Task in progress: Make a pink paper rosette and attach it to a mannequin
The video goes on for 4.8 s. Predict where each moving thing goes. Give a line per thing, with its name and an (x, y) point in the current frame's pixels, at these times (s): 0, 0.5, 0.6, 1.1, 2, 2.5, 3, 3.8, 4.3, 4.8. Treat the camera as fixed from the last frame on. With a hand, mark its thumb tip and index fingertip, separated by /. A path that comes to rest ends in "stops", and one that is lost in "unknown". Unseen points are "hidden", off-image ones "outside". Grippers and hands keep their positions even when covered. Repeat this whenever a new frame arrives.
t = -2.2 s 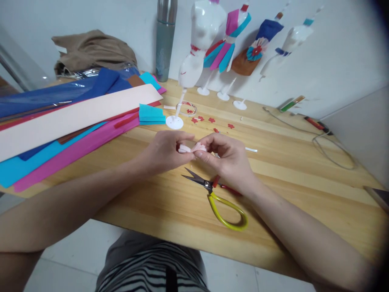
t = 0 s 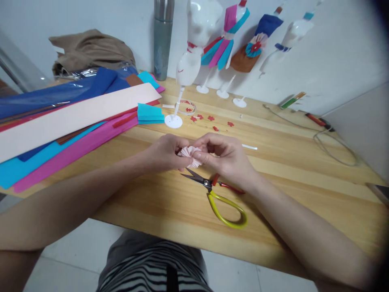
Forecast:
pink pleated paper rosette: (191, 156) (197, 141) (197, 140) (192, 144) (187, 144) (192, 141) (190, 146) (191, 151) (190, 145) (190, 144)
left hand: (190, 164)/(189, 163) (198, 139)/(195, 147) (196, 125)/(192, 145) (195, 131)/(196, 147) (195, 148)/(193, 144) (193, 151)/(191, 144) (190, 154)/(188, 155) (194, 159)/(192, 157) (195, 148)/(192, 149) (195, 148)/(193, 149)
right hand: (190, 154)/(193, 151) (200, 138)/(207, 141) (200, 138)/(207, 139) (201, 145)/(198, 151) (191, 147)/(199, 153) (198, 142)/(204, 149) (193, 148)/(197, 147) (191, 148)/(198, 150) (193, 146)/(200, 149) (196, 145)/(201, 148)

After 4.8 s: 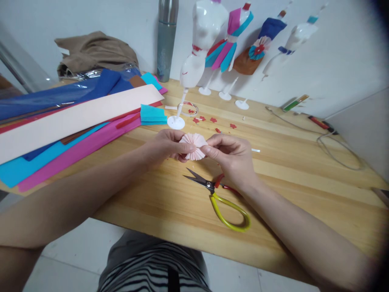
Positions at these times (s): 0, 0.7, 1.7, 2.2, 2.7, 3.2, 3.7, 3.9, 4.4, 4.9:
left hand: (199, 150)/(196, 151) (198, 149)/(196, 152) (196, 152)/(196, 155) (197, 153)/(194, 157) (199, 155)/(194, 160) (198, 157)/(194, 159) (199, 159)/(200, 150) (194, 148)/(192, 151) (195, 145)/(191, 136) (191, 143)/(195, 145)
right hand: (200, 147)/(205, 150) (205, 152)/(203, 149) (207, 146)/(206, 151) (203, 153)/(205, 154) (203, 155)/(202, 157) (205, 153)/(205, 161) (211, 144)/(212, 153) (210, 145)/(211, 154) (208, 147)/(211, 154) (208, 148)/(210, 156)

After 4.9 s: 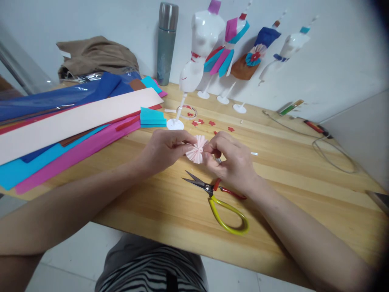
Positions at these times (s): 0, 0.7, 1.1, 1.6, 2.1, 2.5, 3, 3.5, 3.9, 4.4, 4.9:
pink pleated paper rosette: (197, 149) (197, 148) (197, 145) (194, 147) (195, 151) (196, 158) (199, 145) (192, 149) (193, 153) (192, 153) (197, 148)
left hand: (190, 146)/(194, 148) (188, 143)/(192, 146) (189, 132)/(188, 135) (197, 153)/(188, 155) (196, 159)/(190, 160) (197, 168)/(193, 166) (199, 155)/(201, 147) (192, 145)/(189, 138) (196, 152)/(195, 134) (194, 152)/(191, 144) (197, 154)/(195, 146)
right hand: (207, 151)/(209, 159) (208, 149)/(210, 157) (208, 147)/(206, 154) (208, 152)/(201, 147) (209, 141)/(204, 153) (192, 159)/(192, 154) (203, 149)/(203, 153) (198, 159)/(194, 143) (194, 152)/(197, 149) (191, 154)/(199, 155) (198, 147)/(204, 151)

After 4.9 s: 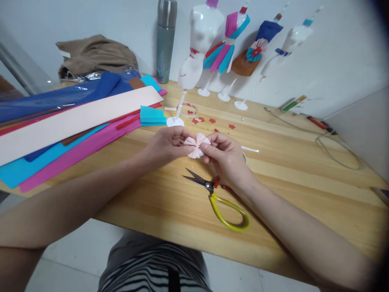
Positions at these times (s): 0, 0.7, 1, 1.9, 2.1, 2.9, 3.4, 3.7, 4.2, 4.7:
pink pleated paper rosette: (197, 145) (198, 146) (198, 146) (196, 148) (196, 148) (193, 150) (192, 152) stops
left hand: (197, 151)/(194, 144) (194, 148)/(193, 142) (189, 146)/(190, 146) (190, 146)/(187, 152) (189, 146)/(188, 150) (190, 145)/(187, 154) (192, 145)/(195, 147) (193, 147)/(197, 147) (190, 146)/(191, 151) (188, 148)/(190, 151)
right hand: (198, 144)/(204, 148) (200, 144)/(205, 149) (200, 144)/(205, 149) (199, 146)/(204, 151) (198, 147)/(203, 151) (201, 148)/(203, 143) (197, 155)/(195, 152) (198, 154)/(195, 152) (197, 154)/(195, 158) (196, 155)/(195, 158)

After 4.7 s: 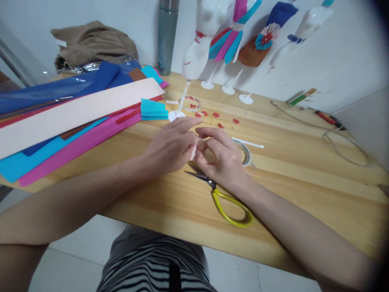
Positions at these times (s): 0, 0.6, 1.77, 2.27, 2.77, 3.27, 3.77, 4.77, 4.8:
pink pleated paper rosette: (194, 149) (193, 143) (183, 134) (182, 144) (185, 146) stops
roll of white tape: (241, 153) (241, 153) (241, 153) (242, 148) (242, 145) (243, 142) (265, 127) (259, 112) (258, 113)
left hand: (190, 143)/(192, 146) (198, 153)/(198, 148) (183, 142)/(177, 140) (184, 151)/(182, 141) (174, 130)/(174, 131) (191, 127)/(182, 140) (233, 134)/(240, 136) (237, 115)/(226, 117) (237, 115)/(226, 117)
right hand: (199, 150)/(198, 153) (202, 146)/(200, 150) (219, 132)/(214, 129) (216, 145)/(217, 149) unknown

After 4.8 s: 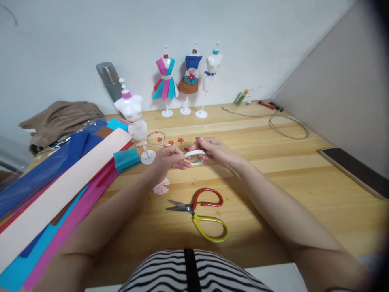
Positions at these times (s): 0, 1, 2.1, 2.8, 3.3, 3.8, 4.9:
scissors with yellow and red handles: (198, 212) hidden (208, 189) (217, 220) stops
roll of white tape: (195, 157) (190, 149) (191, 151) (198, 170) stops
short piece of white tape: hidden hidden hidden (197, 164) (199, 167) (193, 164) (172, 183)
left hand: (187, 156)/(181, 158) (185, 151)/(180, 155) (189, 158)/(186, 162) (200, 169)/(194, 172) (200, 170)/(196, 173) (164, 176)/(159, 179) unknown

